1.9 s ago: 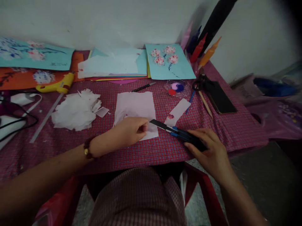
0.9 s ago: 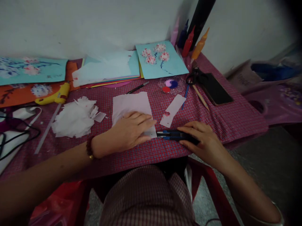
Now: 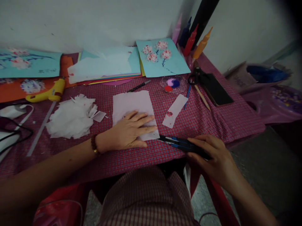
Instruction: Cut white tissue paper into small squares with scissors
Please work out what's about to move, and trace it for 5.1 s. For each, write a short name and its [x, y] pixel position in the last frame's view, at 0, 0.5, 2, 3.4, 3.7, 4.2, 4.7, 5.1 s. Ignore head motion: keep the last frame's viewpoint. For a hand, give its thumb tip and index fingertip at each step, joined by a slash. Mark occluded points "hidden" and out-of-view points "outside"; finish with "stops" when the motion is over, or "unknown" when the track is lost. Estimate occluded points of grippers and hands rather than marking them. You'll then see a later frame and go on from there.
black and blue utility knife: [186, 146] [184, 140] [178, 141] [175, 144] [173, 142] [171, 148] [172, 147] [173, 145]
left hand: [147, 148]/[157, 130] [147, 150]/[157, 129] [148, 130]/[155, 116] [147, 133]/[155, 117] [148, 133]/[155, 116] [148, 133]/[156, 118] [137, 129]/[144, 115] [135, 131]/[141, 117]
right hand: [190, 151]/[187, 140] [187, 144]/[182, 133] [180, 143]/[175, 134] [177, 148]/[173, 138] [172, 144]/[167, 134] [175, 151]/[169, 142] [174, 151]/[170, 142] [175, 148]/[172, 139]

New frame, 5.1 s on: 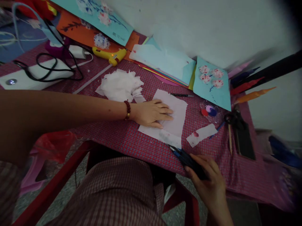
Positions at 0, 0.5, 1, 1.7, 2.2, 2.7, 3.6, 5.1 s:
black and blue utility knife: [188, 161] [178, 154] [192, 164] [191, 162] [188, 161] [185, 155] [180, 161] [172, 151]
right hand: [188, 165]/[190, 156] [178, 157]/[179, 150] [193, 170]/[195, 161] [189, 166]/[191, 157] [187, 165]/[188, 155] [183, 157]/[183, 146] [180, 165]/[181, 155] [171, 155]/[173, 147]

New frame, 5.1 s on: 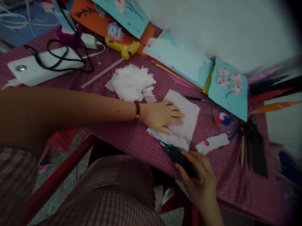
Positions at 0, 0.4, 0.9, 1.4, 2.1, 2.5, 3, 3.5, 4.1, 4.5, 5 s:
black and blue utility knife: [179, 158] [182, 159] [177, 156] [170, 151] [190, 190] [222, 169] [257, 184] [262, 188] [257, 186] [251, 185] [247, 157]
ragged white tissue strip: hidden hidden hidden hidden [166, 148] [186, 165] [197, 164] [215, 122] [244, 146] [233, 135] [227, 123]
left hand: [172, 134]/[183, 126] [177, 129]/[182, 122] [175, 131]/[182, 124] [175, 131]/[180, 123] [174, 124]/[177, 121] [176, 158]/[177, 146] [201, 172]/[201, 165] [224, 113]/[223, 112] [191, 138]/[192, 135] [217, 133]/[215, 133] [212, 111]/[220, 113]
right hand: [178, 162]/[182, 154] [182, 164]/[186, 157] [175, 159]/[179, 152] [168, 155]/[171, 146] [194, 196]/[195, 183] [232, 184]/[229, 165] [279, 210]/[254, 180] [284, 214]/[255, 184] [273, 209]/[248, 183] [270, 202]/[246, 182] [251, 163]/[250, 155]

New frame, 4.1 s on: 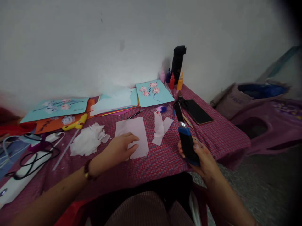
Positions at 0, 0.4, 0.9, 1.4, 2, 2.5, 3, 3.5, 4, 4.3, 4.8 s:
black and blue utility knife: [186, 138] [187, 139] [182, 122] [183, 132] [183, 140] stops
black-handled scissors: [181, 99] [181, 99] [181, 99] [181, 99] [181, 99] [179, 102] [188, 100] [187, 117] [171, 126] [167, 124] [163, 119]
ragged white tissue strip: [159, 124] [159, 120] [149, 118] [154, 108] [151, 103] [153, 105] [152, 104] [154, 106] stops
left hand: [137, 143]/[140, 139] [158, 124]/[160, 124] [146, 115]/[151, 112] [153, 113]/[151, 114] [156, 104]/[155, 108] [156, 105]/[156, 110] [155, 103]/[156, 109] [155, 107]/[155, 108] [157, 104]/[156, 106] stops
right hand: [192, 145]/[184, 141] [193, 142]/[184, 140] [183, 126]/[181, 121] [186, 137]/[184, 128] [195, 122]/[192, 121] [178, 105]/[181, 100] [185, 101]/[187, 97] [189, 117]/[186, 114] [184, 124]/[169, 128] [179, 122]/[165, 127] [175, 117]/[163, 123]

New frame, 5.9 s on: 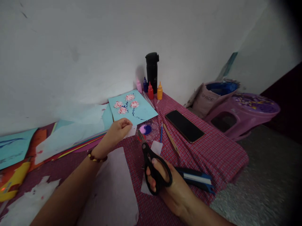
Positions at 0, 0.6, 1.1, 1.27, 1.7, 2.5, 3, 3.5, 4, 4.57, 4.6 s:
black-handled scissors: [148, 153] [145, 156] [145, 157] [144, 157] [143, 156] [142, 155] [143, 153] [143, 154] [142, 158] [178, 159] [181, 154]
ragged white tissue strip: [132, 131] [126, 134] [124, 136] [125, 137] [127, 138] [131, 135] [134, 138] [134, 138] [126, 133] [130, 135] [131, 136]
left hand: [133, 126]/[132, 129] [129, 133]/[132, 134] [128, 132]/[131, 134] [128, 136]/[132, 137] [132, 137]/[136, 138] [132, 136]/[136, 138] [134, 138]/[137, 140] [132, 138]/[134, 141] [128, 134]/[133, 134] [131, 136]/[138, 133] [132, 137]/[140, 134]
right hand: [151, 156]/[151, 164] [150, 157]/[149, 166] [154, 158]/[145, 164] [154, 158]/[145, 162] [154, 157]/[144, 161] [152, 158]/[146, 165] [152, 157]/[143, 162] [152, 157]/[144, 163] [152, 161]/[144, 166] [192, 178]/[177, 159] [192, 172]/[180, 154]

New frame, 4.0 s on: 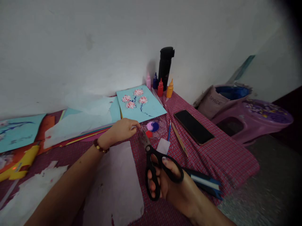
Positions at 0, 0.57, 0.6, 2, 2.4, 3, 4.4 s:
black and blue utility knife: [191, 177] [191, 177] [191, 177] [191, 177] [191, 177] [191, 177] [203, 181]
black-handled scissors: [152, 154] [192, 159] [195, 154] [186, 107] [183, 107] [186, 109] [186, 109]
ragged white tissue strip: [134, 128] [138, 130] [139, 130] [132, 125] [126, 121] [129, 201] [149, 146]
left hand: [136, 129]/[140, 130] [139, 131]/[146, 129] [140, 132]/[147, 130] [138, 120]/[135, 122] [126, 102]/[130, 116] [101, 219]/[132, 179] [151, 153]/[151, 143]
right hand: [162, 158]/[152, 162] [207, 180]/[188, 160] [207, 174]/[192, 155] [194, 111]/[187, 105] [191, 107]/[185, 106] outside/[128, 206] [209, 186]/[200, 170]

